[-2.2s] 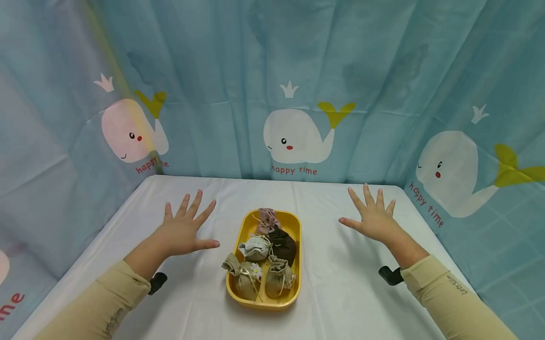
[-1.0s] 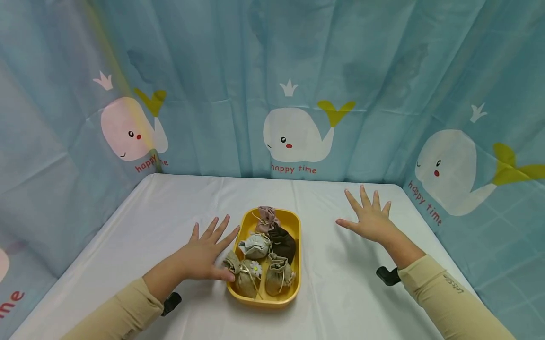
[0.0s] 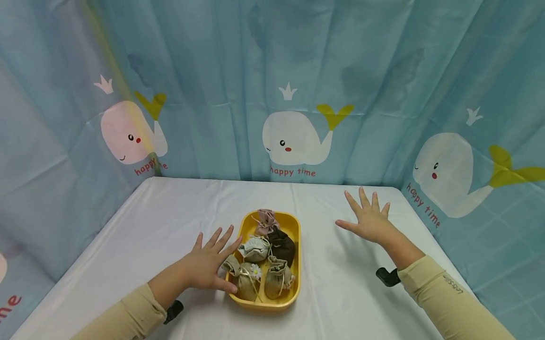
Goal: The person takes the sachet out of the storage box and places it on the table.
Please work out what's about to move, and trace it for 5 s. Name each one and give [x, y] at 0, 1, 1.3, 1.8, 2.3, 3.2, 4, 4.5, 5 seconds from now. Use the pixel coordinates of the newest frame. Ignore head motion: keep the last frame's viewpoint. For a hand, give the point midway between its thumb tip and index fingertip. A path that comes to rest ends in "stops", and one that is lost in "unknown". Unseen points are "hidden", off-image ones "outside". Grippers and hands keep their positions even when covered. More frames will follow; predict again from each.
small khaki drawstring sachet: [278, 279] [278, 279] [278, 279] [278, 279] [278, 279] [278, 279] [283, 263] [298, 240] [320, 218]
right hand: [338, 207] [324, 205] [316, 207] [289, 227] [277, 250] [275, 274] [284, 254] [302, 228] [324, 208]

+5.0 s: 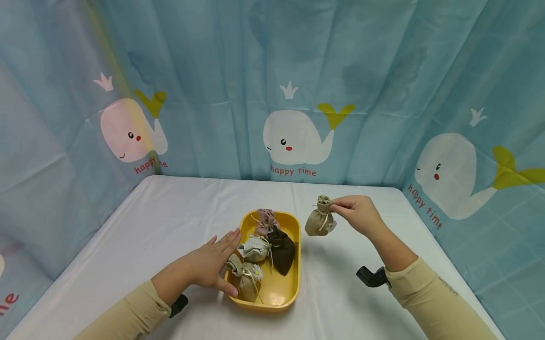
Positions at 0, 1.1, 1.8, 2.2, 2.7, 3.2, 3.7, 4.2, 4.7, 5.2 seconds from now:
dark brown drawstring sachet: [282, 251] [282, 251] [282, 251] [282, 251] [282, 251] [283, 249] [282, 248] [283, 241] [296, 226] [317, 218]
right hand: [324, 208] [331, 215] [318, 208] [296, 212] [274, 224] [270, 233] [274, 238] [280, 228] [298, 212] [323, 204]

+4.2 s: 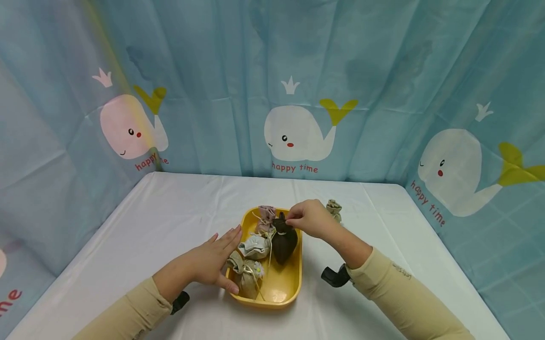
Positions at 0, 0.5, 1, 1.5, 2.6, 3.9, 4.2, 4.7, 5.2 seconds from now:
dark brown drawstring sachet: [284, 241] [297, 225] [319, 217] [336, 221] [335, 238] stops
right hand: [281, 226] [299, 210] [325, 202] [341, 206] [339, 222] [272, 222] [253, 233] [236, 253] [232, 268]

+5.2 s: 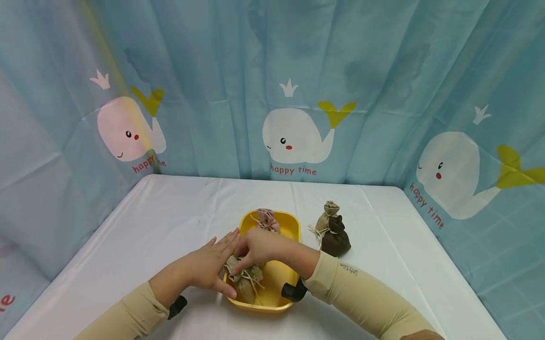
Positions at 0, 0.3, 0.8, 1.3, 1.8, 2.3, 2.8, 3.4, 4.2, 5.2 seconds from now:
khaki drawstring sachet with daisy: [245, 282] [245, 282] [243, 284] [246, 281] [250, 273] [263, 258] [283, 240] [310, 232] [316, 244] [314, 247]
right hand: [230, 272] [227, 279] [231, 282] [236, 266] [243, 258] [258, 243] [281, 224] [310, 213] [318, 228] [317, 228]

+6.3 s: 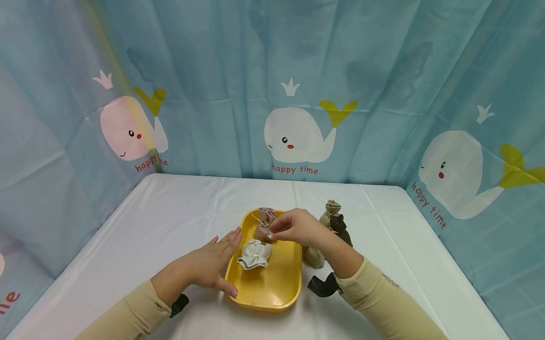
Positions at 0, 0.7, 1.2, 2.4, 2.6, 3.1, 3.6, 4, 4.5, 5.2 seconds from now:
white drawstring sachet: [255, 254] [255, 254] [250, 256] [259, 251] [264, 256] [271, 238] [293, 222] [322, 225] [347, 235] [347, 256]
right hand: [264, 237] [250, 258] [249, 264] [255, 240] [258, 239] [268, 225] [294, 204] [324, 204] [348, 217] [347, 238]

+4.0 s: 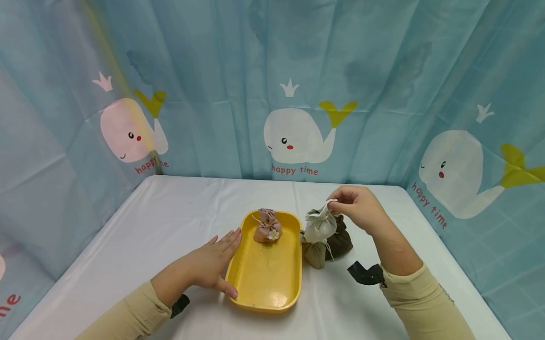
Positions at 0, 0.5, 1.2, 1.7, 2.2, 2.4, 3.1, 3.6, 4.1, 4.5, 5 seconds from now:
white drawstring sachet: [320, 226] [345, 236] [346, 257] [344, 260] [345, 273] [345, 273] [345, 273] [345, 273] [345, 273] hidden hidden
right hand: [324, 205] [348, 217] [348, 238] [343, 241] [348, 240] [349, 238] [345, 221] [304, 209] [275, 210] [264, 215] [263, 219]

